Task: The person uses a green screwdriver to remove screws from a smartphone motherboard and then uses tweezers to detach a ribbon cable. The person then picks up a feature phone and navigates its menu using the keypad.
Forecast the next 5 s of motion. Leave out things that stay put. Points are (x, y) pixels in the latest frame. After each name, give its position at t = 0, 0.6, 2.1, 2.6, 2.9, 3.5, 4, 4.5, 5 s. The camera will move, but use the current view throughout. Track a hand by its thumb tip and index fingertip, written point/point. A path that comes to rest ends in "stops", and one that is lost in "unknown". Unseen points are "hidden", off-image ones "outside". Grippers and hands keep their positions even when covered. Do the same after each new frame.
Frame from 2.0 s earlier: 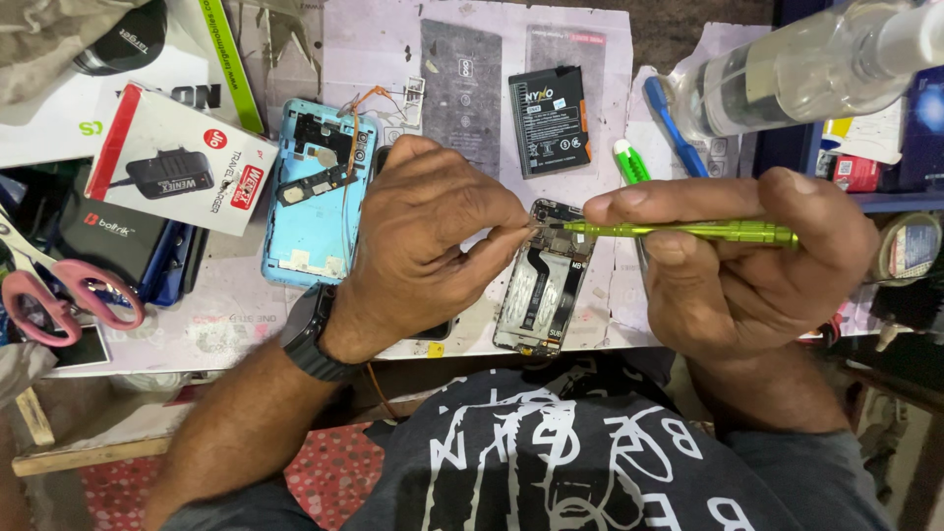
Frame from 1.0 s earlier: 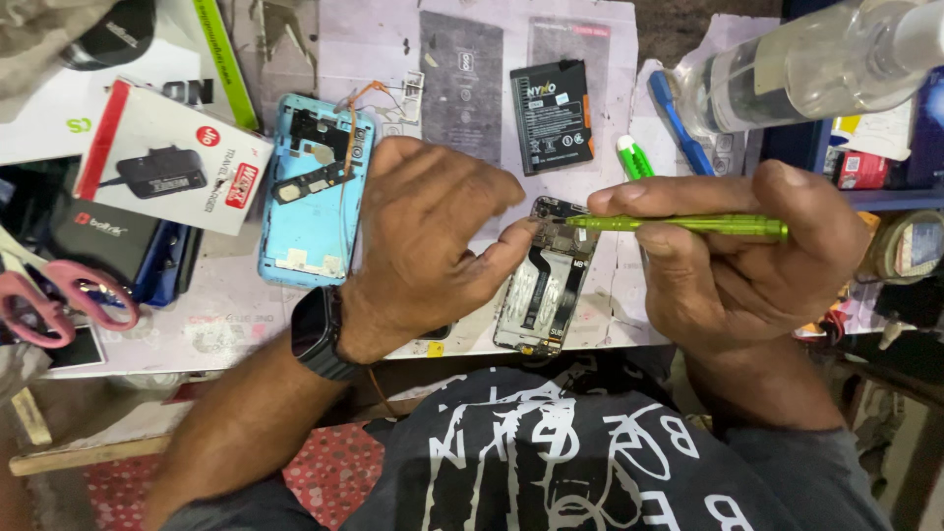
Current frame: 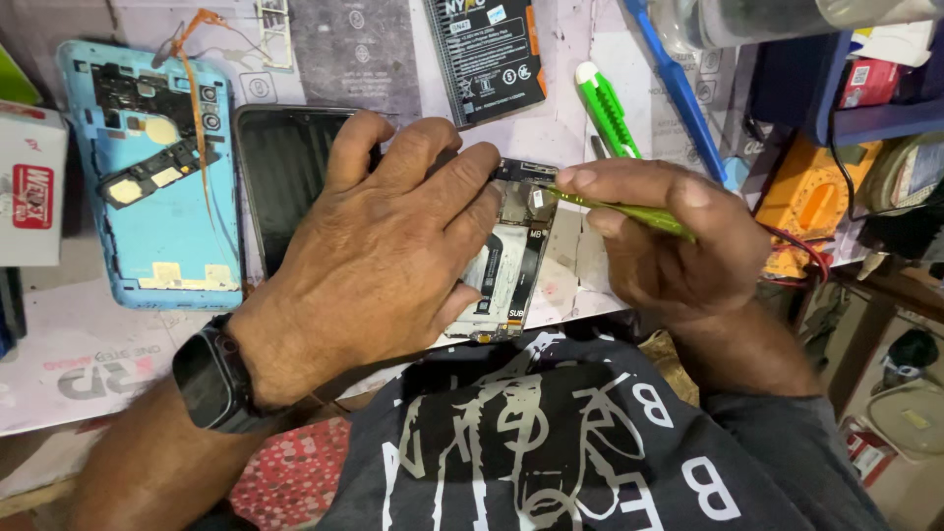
green screwdriver: (622, 211) (628, 214) hidden (555, 201) (562, 197) (549, 201) (560, 212) (553, 203) (551, 206)
left hand: (472, 289)/(486, 195) (476, 273)/(477, 198) (456, 284)/(478, 203) stops
right hand: (602, 216)/(689, 181) (601, 221)/(685, 184) (555, 197)/(551, 194) (568, 212)/(578, 183) (570, 234)/(595, 185) (549, 222)/(566, 190) (549, 227)/(566, 189) (565, 194)/(569, 181) (557, 217)/(563, 189)

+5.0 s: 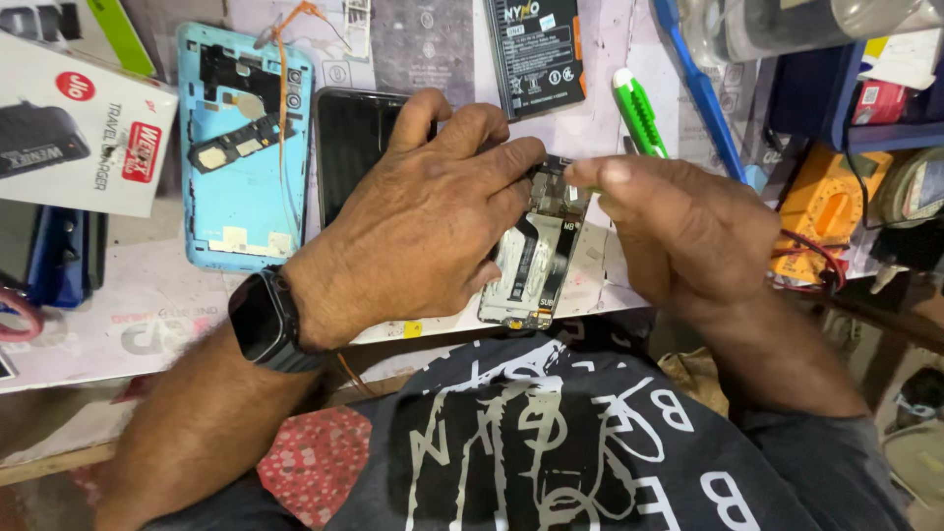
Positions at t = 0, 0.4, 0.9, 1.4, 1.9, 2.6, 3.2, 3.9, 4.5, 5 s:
green screwdriver: (594, 189) (616, 180) (625, 180) (683, 181) (694, 179) (669, 178) (622, 146) (663, 206) (652, 223) (647, 236)
left hand: (493, 264)/(531, 187) (492, 263)/(528, 188) (490, 266)/(518, 187) (496, 261)/(521, 175) (515, 225)/(528, 167) (453, 147)/(448, 127) (338, 354)/(256, 288) (412, 225)/(280, 137) (375, 187)/(246, 93) (367, 307)/(287, 224)
right hand: (598, 203)/(608, 170) (618, 190)/(643, 160) (603, 209)/(645, 144) (691, 211)/(760, 138) (679, 191)/(756, 98) (671, 178)/(742, 122) (658, 150)/(659, 139) (663, 190)/(747, 148) (642, 212)/(740, 168) (647, 221)/(714, 175)

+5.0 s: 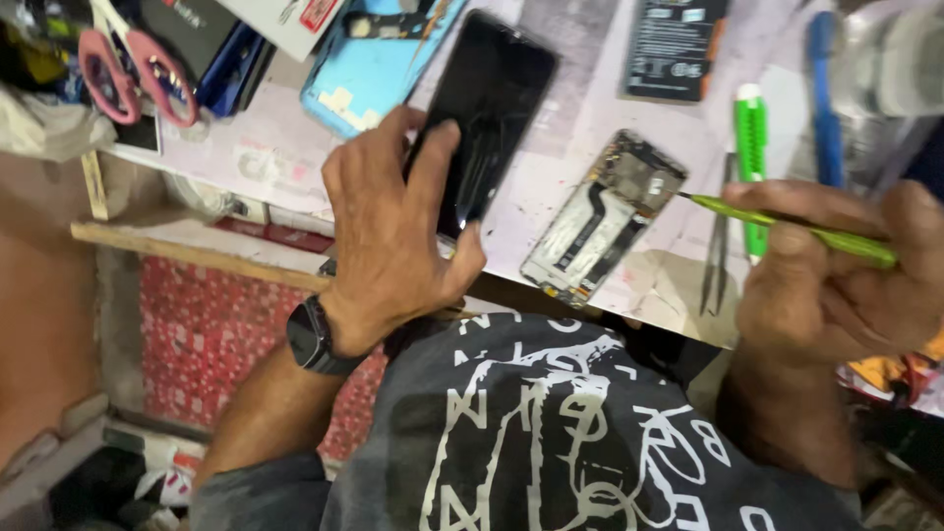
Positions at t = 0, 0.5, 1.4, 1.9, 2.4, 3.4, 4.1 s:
green screwdriver: (789, 227) (775, 206) (819, 240) (806, 269) (857, 311) (788, 360) (824, 297)
black touchscreen smartphone: (479, 125) (479, 125) (479, 125) (488, 75) (497, 35) (323, 241) (350, 253)
left hand: (476, 228)/(445, 123) (463, 246)/(424, 176) (474, 256)/(401, 176) (506, 128)/(443, 55) (525, 98)/(445, 7) (325, 266)/(301, 197) (336, 251)/(315, 259)
right hand: (794, 215)/(897, 174) (801, 201)/(786, 194) (850, 229)/(864, 212) (803, 264)/(931, 249) (866, 308)/outside (801, 357)/(908, 339) (815, 288)/outside

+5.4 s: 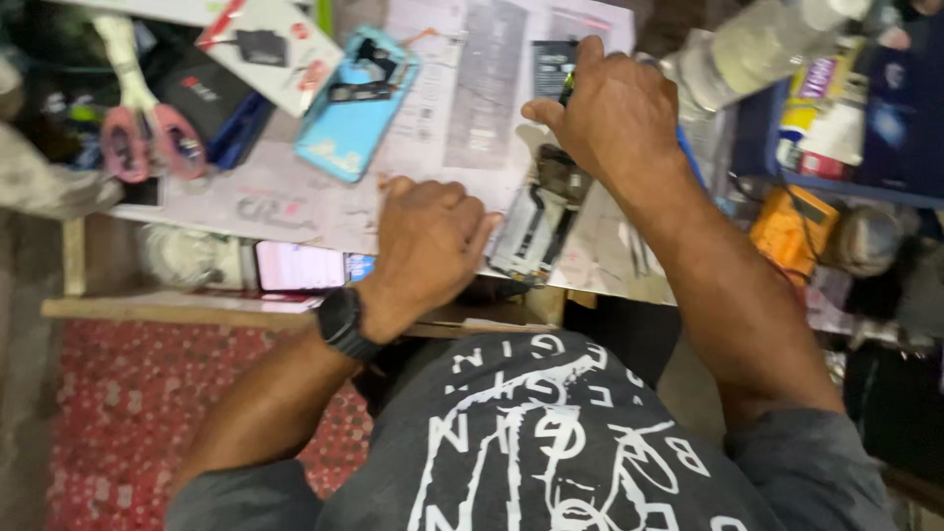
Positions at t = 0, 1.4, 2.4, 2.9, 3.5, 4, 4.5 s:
green screwdriver: (568, 89) (587, 239) (551, 193) (520, 153) stops
opened smartphone with exposed motherboard: (540, 215) (542, 223) (502, 215) (479, 176) stops
black phone battery: (555, 71) (394, 100) stops
green utility knife: (623, 161) (623, 161) (623, 161) (623, 161) (662, 174) (675, 200) (675, 200)
dark metal tweezers: (643, 216) (643, 216) (643, 216) (643, 216) (668, 215) (674, 221) (674, 221)
left hand: (497, 219)/(471, 229) (391, 211)/(390, 211) (387, 167)/(384, 159) (446, 230)/(427, 192) (586, 270)/(581, 237) outside outside
right hand: (535, 114)/(593, 70) (555, 293)/(589, 193) (473, 210)/(457, 196) (541, 241)/(542, 234) (654, 212)/(680, 211) (596, 244)/(613, 228) (578, 242)/(590, 226)

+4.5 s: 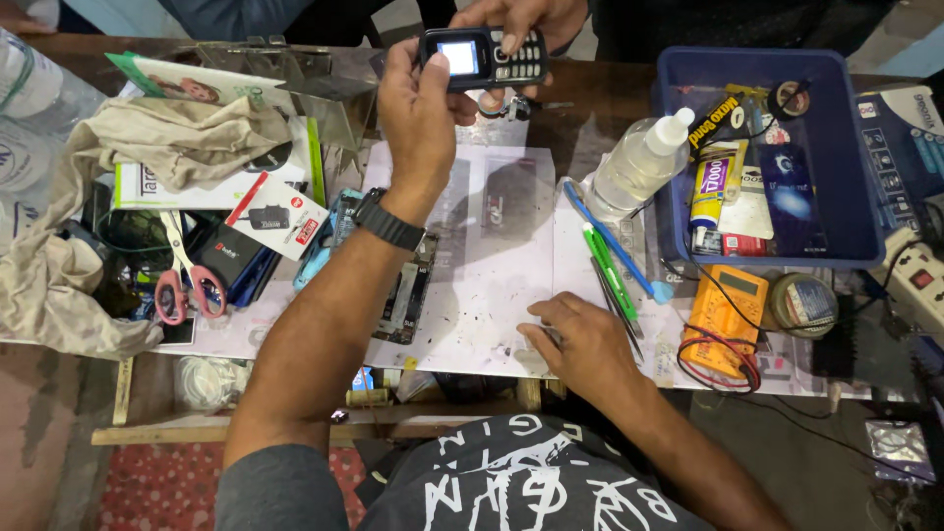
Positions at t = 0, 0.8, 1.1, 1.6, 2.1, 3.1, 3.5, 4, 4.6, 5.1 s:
black keypad feature phone: (484, 58) (471, 266) (510, 274) (521, 301) (523, 301) (587, 280) (535, 233) (529, 220) stops
left hand: (437, 52)/(443, 43) (436, 242)/(427, 205) (441, 302)/(444, 257) (432, 302)/(439, 264) (417, 284)/(432, 252) (532, 239)/(547, 237) (510, 259)/(516, 226) (510, 251)/(513, 218) stops
right hand: (525, 331)/(533, 315) (501, 287)/(489, 256) (534, 297)/(522, 267) (546, 317)/(535, 289) (545, 320)/(533, 275) (589, 310)/(577, 267) (551, 266)/(533, 238) (550, 264)/(529, 235) (552, 266)/(530, 246) (551, 265)/(524, 244)

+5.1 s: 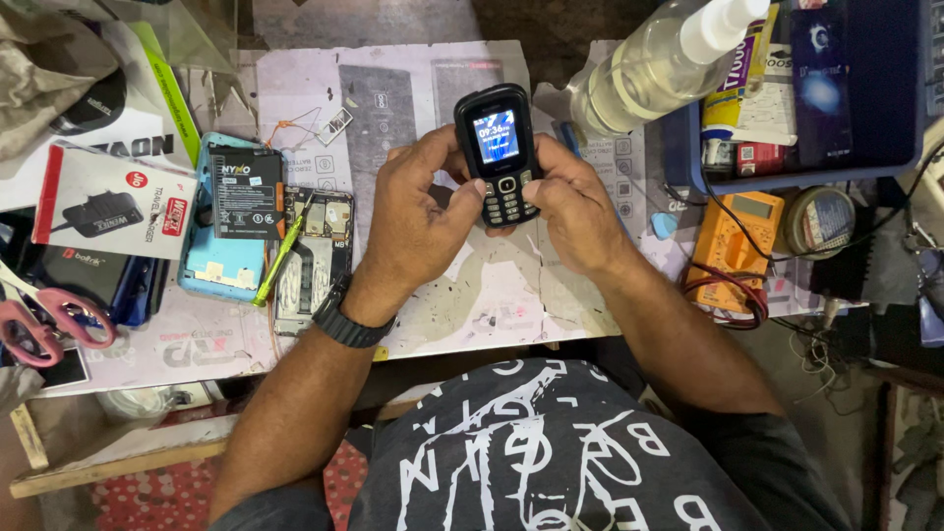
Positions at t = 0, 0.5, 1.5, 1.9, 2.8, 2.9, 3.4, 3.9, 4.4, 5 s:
left hand: (478, 183)/(487, 132) (483, 187)/(486, 144) (482, 185)/(483, 144) (480, 184)/(472, 136) (483, 181)/(473, 135) (483, 179)/(472, 139) (491, 172)/(477, 136) (491, 164)/(479, 121) (483, 183)/(463, 122) (478, 175)/(466, 127)
right hand: (533, 190)/(497, 163) (517, 188)/(499, 167) (532, 187)/(496, 163) (529, 195)/(495, 174) (524, 175)/(491, 160) (520, 170)/(486, 160) (519, 171)/(494, 153) (521, 167)/(489, 147) (503, 184)/(486, 178) (526, 186)/(490, 156)

